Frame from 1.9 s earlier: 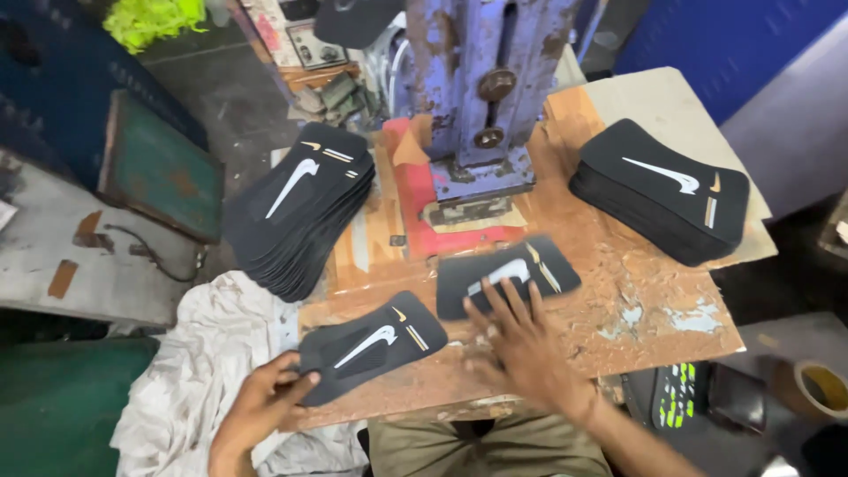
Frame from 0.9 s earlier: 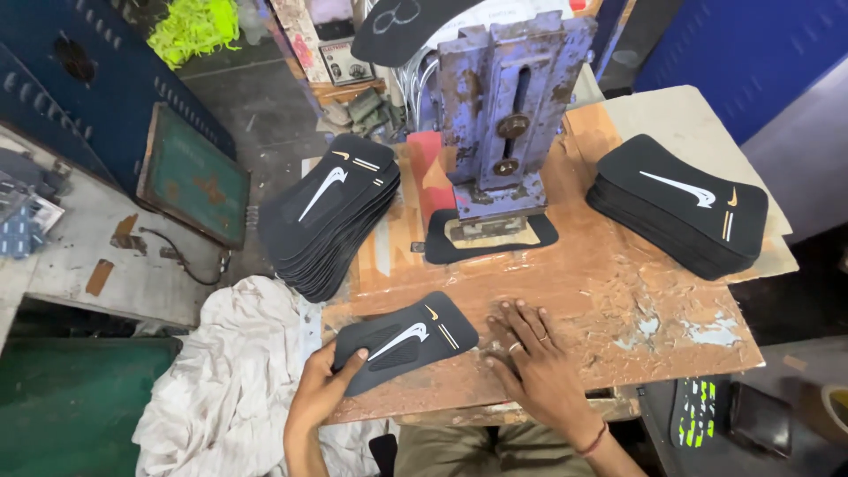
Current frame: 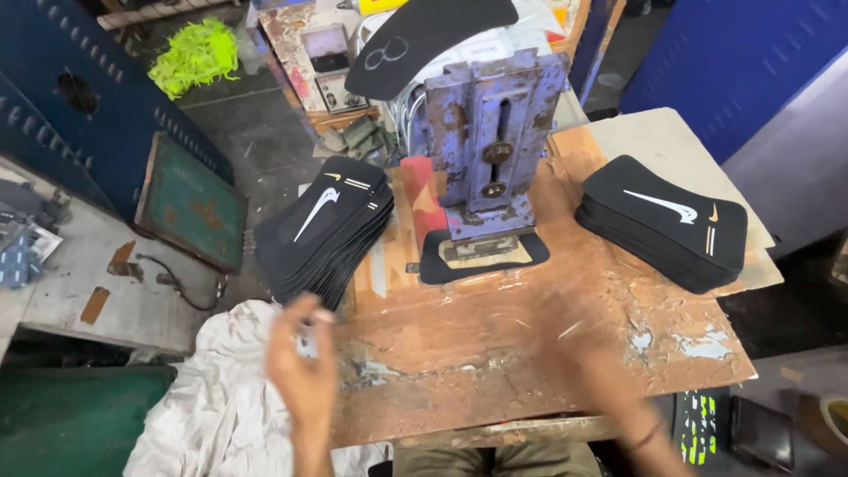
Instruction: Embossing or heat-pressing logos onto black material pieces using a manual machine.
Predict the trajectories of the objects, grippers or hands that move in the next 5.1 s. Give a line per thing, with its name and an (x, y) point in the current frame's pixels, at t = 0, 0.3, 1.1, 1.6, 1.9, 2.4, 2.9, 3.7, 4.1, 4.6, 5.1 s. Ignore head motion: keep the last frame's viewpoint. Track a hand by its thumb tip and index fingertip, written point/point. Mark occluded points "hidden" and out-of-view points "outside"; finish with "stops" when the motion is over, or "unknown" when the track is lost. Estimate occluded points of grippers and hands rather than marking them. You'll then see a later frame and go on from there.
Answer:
black piece with white swoosh logo: (484, 254) (484, 254) (484, 254) (483, 251) (380, 354) (383, 363) (384, 365) (300, 208) (314, 213) stops
black piece with white swoosh logo: (665, 212) (653, 214) (517, 322) (518, 325) (511, 313) (481, 254) stops
black piece with white swoosh logo: hidden hidden (655, 213) (655, 213) (655, 213) (655, 213) (655, 213) (655, 213) (650, 208) (551, 329) (550, 328)
left hand: (320, 312)/(306, 298) (401, 344)/(396, 329) (393, 338)/(381, 316) (429, 262)/(426, 252) (335, 381)/(331, 363) (348, 380)/(351, 379) (347, 385)/(350, 386) (268, 231)/(246, 206) (374, 335)/(369, 320) (407, 340)/(401, 327) (403, 312)/(386, 287)
right hand: (536, 343)/(550, 297) (631, 235)/(655, 197) (500, 355)/(508, 330) (485, 375)/(495, 337) (470, 403)/(476, 338) (430, 328)/(441, 278) (486, 388)/(484, 342) (488, 383)/(486, 341) (625, 235)/(660, 191) (522, 363)/(534, 328) (524, 354)/(533, 327)

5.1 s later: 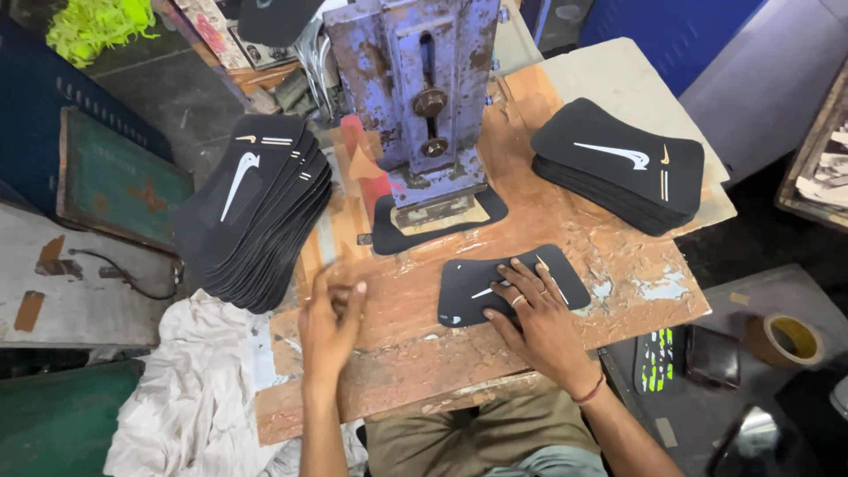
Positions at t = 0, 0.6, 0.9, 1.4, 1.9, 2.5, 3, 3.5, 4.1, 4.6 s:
black piece with white swoosh logo: (439, 219) (401, 279) (364, 311) (359, 313) (360, 313) (358, 314) (271, 235) (230, 189) stops
black piece with white swoosh logo: (513, 286) (514, 291) (515, 293) (513, 293) (511, 293) (509, 295) (515, 293) (507, 291) (432, 220) (434, 218)
left hand: (360, 284)/(340, 259) (347, 303)/(341, 287) (300, 344)/(302, 333) (296, 340)/(298, 330) (297, 342)/(298, 331) (297, 341)/(297, 329) (211, 294)/(200, 281) (215, 277)/(165, 257) (358, 260)/(371, 239) (367, 336)/(359, 321)
right hand: (489, 315)/(496, 287) (491, 318)/(496, 293) (494, 311)/(499, 296) (493, 310)/(497, 295) (492, 310)/(496, 295) (492, 311)/(496, 296) (494, 310)/(500, 295) (461, 364)/(465, 309) (392, 295)/(398, 246) (453, 349)/(448, 302)

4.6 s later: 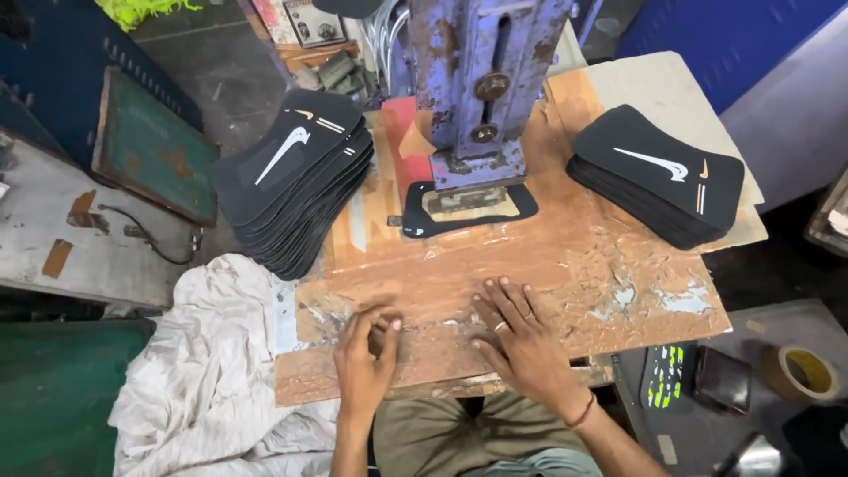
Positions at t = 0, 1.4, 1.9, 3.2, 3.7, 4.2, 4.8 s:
black piece with white swoosh logo: (469, 208) (469, 208) (469, 208) (378, 333) (383, 330) (326, 249) (298, 171)
black piece with white swoosh logo: (659, 166) (516, 294) (516, 291) (469, 214) stops
left hand: (393, 321)/(386, 305) (399, 329)/(390, 318) (399, 327)/(389, 315) (342, 334)/(343, 331) (345, 335)/(347, 327) (289, 268)/(279, 254) (323, 220)/(283, 137)
right hand: (476, 343)/(476, 296) (496, 319)/(508, 290) (497, 317)/(507, 286) (416, 283)/(422, 230) (463, 336)/(463, 287) (472, 337)/(474, 296) (601, 213)/(649, 159)

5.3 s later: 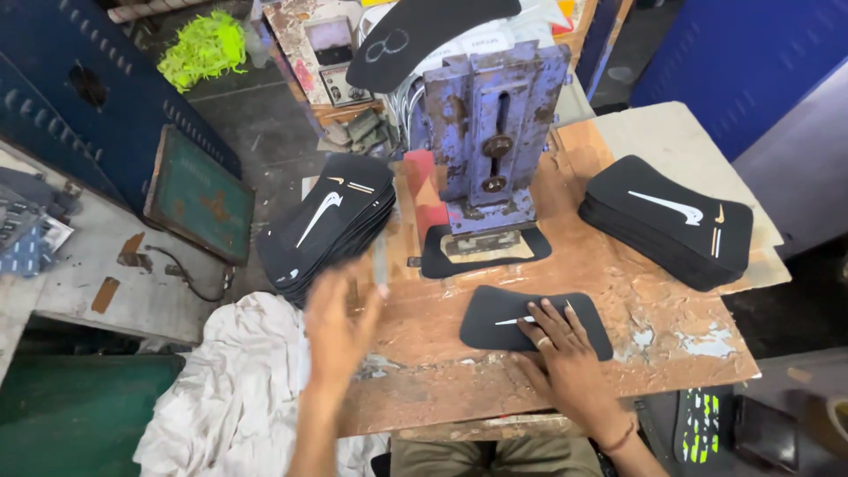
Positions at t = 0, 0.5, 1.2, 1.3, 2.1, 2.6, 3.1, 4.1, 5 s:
black piece with white swoosh logo: (485, 249) (485, 249) (412, 319) (385, 352) (392, 355) (386, 349) (323, 220) stops
black piece with white swoosh logo: (535, 322) (528, 322) (526, 331) (515, 298) (484, 253) (484, 253) (484, 253) (484, 253) (395, 344)
black piece with white swoosh logo: (669, 209) (669, 209) (669, 209) (669, 209) (669, 209) (669, 209) (669, 209) (529, 319) (527, 327)
left hand: (382, 289)/(363, 261) (414, 335)/(399, 309) (371, 339)/(368, 322) (338, 376)/(340, 362) (354, 372)/(357, 368) (346, 367)/(349, 359) (287, 246)/(241, 218) (402, 340)/(393, 324) (350, 363)/(348, 349)
right hand: (515, 357)/(522, 323) (505, 350)/(514, 327) (479, 406)/(484, 343) (470, 376)/(474, 314) (478, 378)/(478, 328) (486, 377)/(488, 337) (520, 371)/(521, 330) (504, 354)/(509, 325) (477, 411)/(482, 347)

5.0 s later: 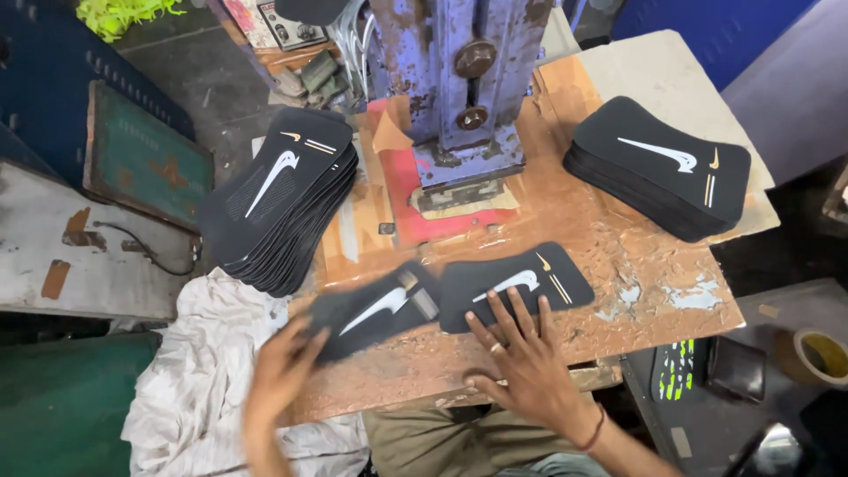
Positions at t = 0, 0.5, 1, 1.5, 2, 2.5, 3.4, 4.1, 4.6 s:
black piece with white swoosh logo: (376, 311) (375, 329) (373, 330) (343, 291) (277, 182) stops
black piece with white swoosh logo: (515, 288) (466, 211) (462, 212) (462, 212) (462, 212) (462, 212) (462, 212) (367, 334) (375, 327)
black piece with white swoosh logo: (662, 155) (662, 155) (662, 155) (662, 155) (662, 155) (544, 274) (509, 291) (482, 230) (461, 212)
left hand: (330, 333)/(327, 318) (335, 345)/(339, 335) (335, 346)/(335, 331) (299, 315)/(295, 305) (283, 283)/(269, 270) (383, 311)/(374, 295) (391, 258)/(371, 235) (326, 356)/(326, 344) (338, 343)/(341, 332)
right hand: (465, 376)/(468, 311) (414, 290)/(418, 235) (473, 350)/(468, 302) (472, 342)/(469, 299) (539, 297)/(555, 253) (542, 298)/(542, 274) (480, 332)/(485, 299) (437, 317)/(440, 255) (430, 299)/(432, 248)

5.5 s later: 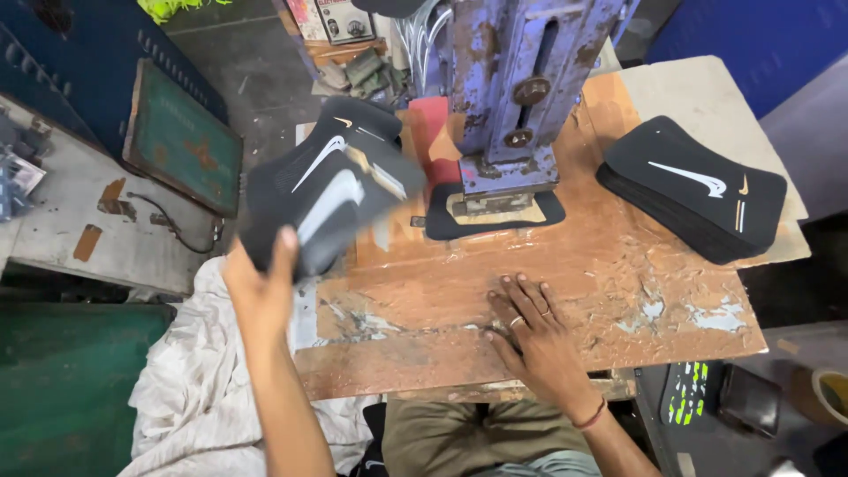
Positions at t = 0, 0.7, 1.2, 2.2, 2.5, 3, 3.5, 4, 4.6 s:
black piece with white swoosh logo: (334, 205) (321, 158) (321, 158) (321, 158) (321, 158) (321, 158) (321, 158) (321, 158) hidden
black piece with white swoosh logo: (494, 211) (494, 211) (494, 211) (495, 208) (405, 289) (395, 326) (397, 321) (388, 312) (321, 155)
black piece with white swoosh logo: (694, 178) (697, 176) (532, 291) (529, 297) (536, 297) (492, 212) stops
left hand: (294, 234)/(289, 226) (407, 300)/(409, 289) (411, 299)/(407, 289) (435, 212)/(432, 203) (359, 300)/(355, 286) (358, 328)/(361, 321) (360, 325)/(363, 319) (345, 309)/(344, 298) (351, 264)/(343, 254)
right hand: (492, 337)/(492, 293) (651, 209)/(695, 158) (498, 329)/(511, 288) (484, 345)/(497, 297) (479, 380)/(489, 317) (434, 287)/(444, 236) (494, 344)/(495, 297) (497, 337)/(499, 296) (585, 262)/(613, 220)

